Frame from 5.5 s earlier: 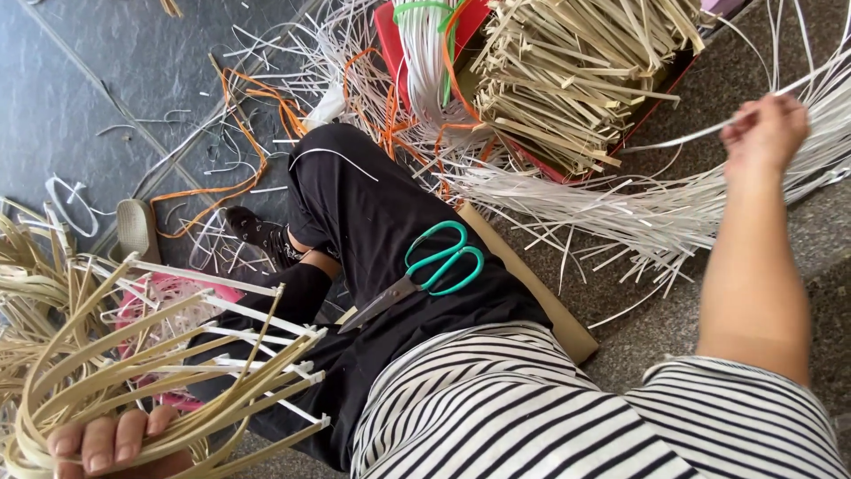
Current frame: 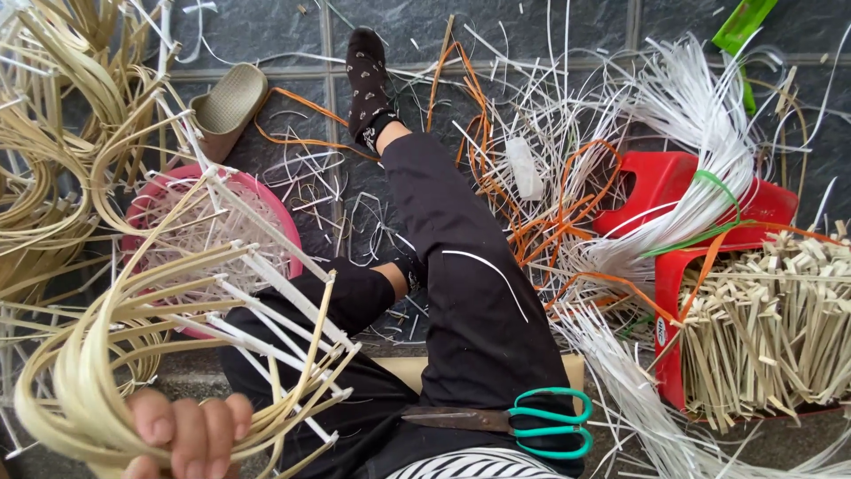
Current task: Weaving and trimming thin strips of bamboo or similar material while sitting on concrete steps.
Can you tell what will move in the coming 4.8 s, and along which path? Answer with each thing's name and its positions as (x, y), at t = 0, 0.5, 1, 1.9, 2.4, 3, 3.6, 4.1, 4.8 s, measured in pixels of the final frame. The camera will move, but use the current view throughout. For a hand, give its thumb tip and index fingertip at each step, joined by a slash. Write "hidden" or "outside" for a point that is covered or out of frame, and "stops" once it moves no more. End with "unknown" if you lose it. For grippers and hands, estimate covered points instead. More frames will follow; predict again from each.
looped bamboo strip bundle with white crosspieces: (153, 366) (182, 363) (224, 351) outside outside outside outside (406, 429) (383, 475)
thin tying strip: hidden (562, 133) (602, 141) (423, 472) outside outside outside outside outside
left hand: (151, 455)/(166, 441) (219, 452)/(228, 459) (292, 447)/(296, 429) outside outside/(416, 446) outside outside outside outside
right hand: (767, 272)/(757, 253) (557, 162)/(551, 150) (604, 131)/(598, 137) (463, 418)/(465, 404) outside outside outside (405, 473)/(385, 438) outside/(391, 456)

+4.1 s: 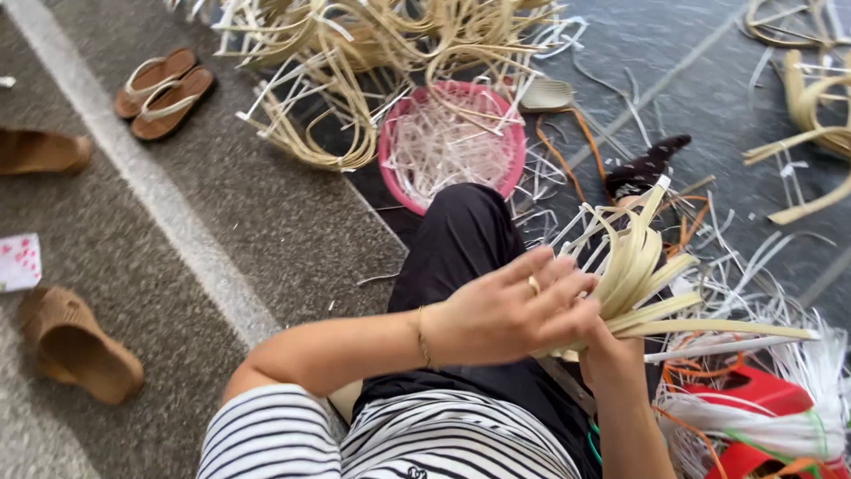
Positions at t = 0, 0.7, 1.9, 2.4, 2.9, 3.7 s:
looped bamboo strip bundle with white crosspieces: (632, 279) (605, 283) (638, 284) (646, 280) (624, 279) outside
thin tying strip: (568, 314) (545, 326) (571, 300) (584, 310) (589, 325) hidden
left hand: (567, 324)/(589, 299) (526, 323)/(521, 318) (553, 297)/(547, 297) (576, 298)/(562, 305) (573, 313)/(585, 292) (379, 62)/(352, 18)
right hand: (583, 307)/(582, 284) (560, 323)/(558, 301) (576, 311)/(582, 278) (612, 313)/(597, 274) (637, 304)/(607, 257) (650, 325)/(624, 306)

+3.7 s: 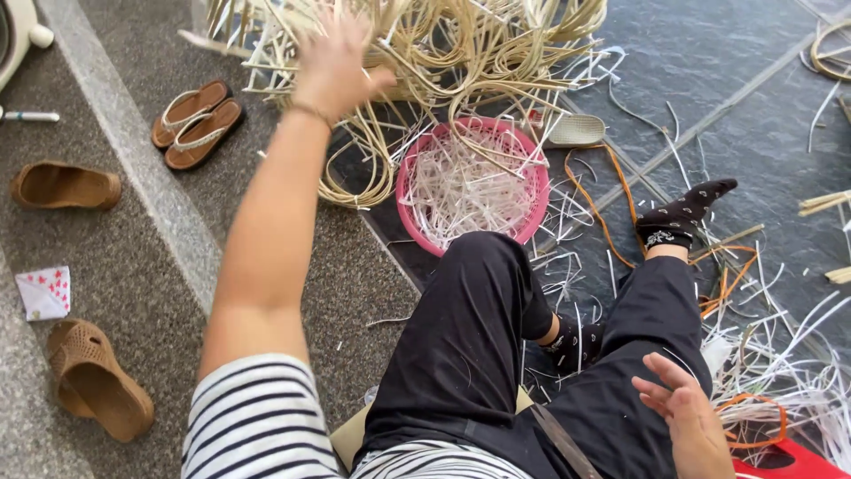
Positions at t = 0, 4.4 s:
looped bamboo strip bundle with white crosspieces: (312, 33) (585, 54)
left hand: (408, 100)/(384, 57) (454, 282)/(452, 248)
right hand: (688, 389)/(660, 361) outside

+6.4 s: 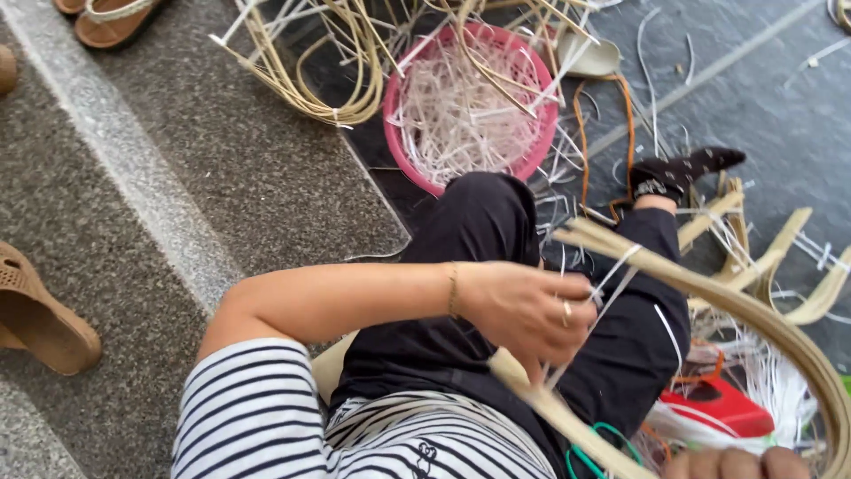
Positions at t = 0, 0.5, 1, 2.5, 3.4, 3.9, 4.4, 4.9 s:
U-shaped stack of bamboo strips: (745, 313) (775, 322) (438, 271) (460, 212) (469, 232) stops
single curved bamboo strip: hidden hidden hidden (471, 320) (541, 313) (525, 295) (535, 317) (466, 253)
short white plastic strip: hidden hidden hidden hidden hidden hidden (750, 396) (618, 307)
left hand: (541, 381)/(563, 335) (475, 127)/(476, 97) (435, 224)/(444, 201) (534, 283)/(565, 261) (591, 256)/(591, 255) (579, 231)/(576, 227) (581, 263)/(590, 250) (544, 357)/(534, 324)

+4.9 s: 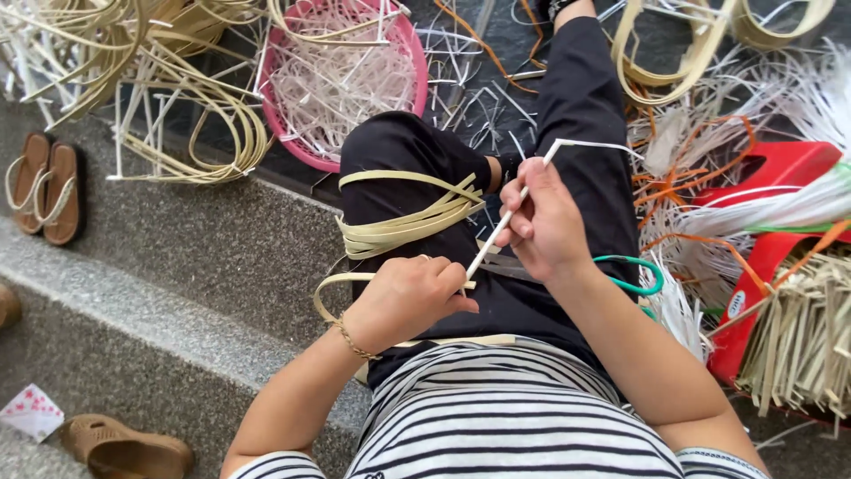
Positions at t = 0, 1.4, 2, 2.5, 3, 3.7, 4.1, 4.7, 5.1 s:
single curved bamboo strip: (323, 299) (373, 351) (300, 279) stops
short white plastic strip: (508, 217) (441, 290) (488, 288) (474, 302) (467, 306) (470, 297) (485, 279) (492, 253) (493, 253)
tangle of orange straps: (678, 173) (678, 173) (678, 173) (678, 173) (678, 173) (678, 173) (678, 173) (613, 211) (677, 116)
left hand: (477, 309)/(448, 290) (438, 305)/(442, 284) (352, 223)/(362, 203) (395, 227)/(410, 208) (454, 270)/(465, 258) (465, 264)/(472, 253) (473, 239)/(479, 233) (472, 219)/(476, 213) (473, 218)/(478, 210)
right hand: (543, 161)/(525, 177) (457, 308)/(463, 299) (493, 271)/(476, 272) (469, 291)/(461, 298) (465, 296)/(458, 302) (458, 287)/(453, 297) (515, 241)/(501, 233) (595, 228)/(590, 223) (705, 137)/(700, 136)

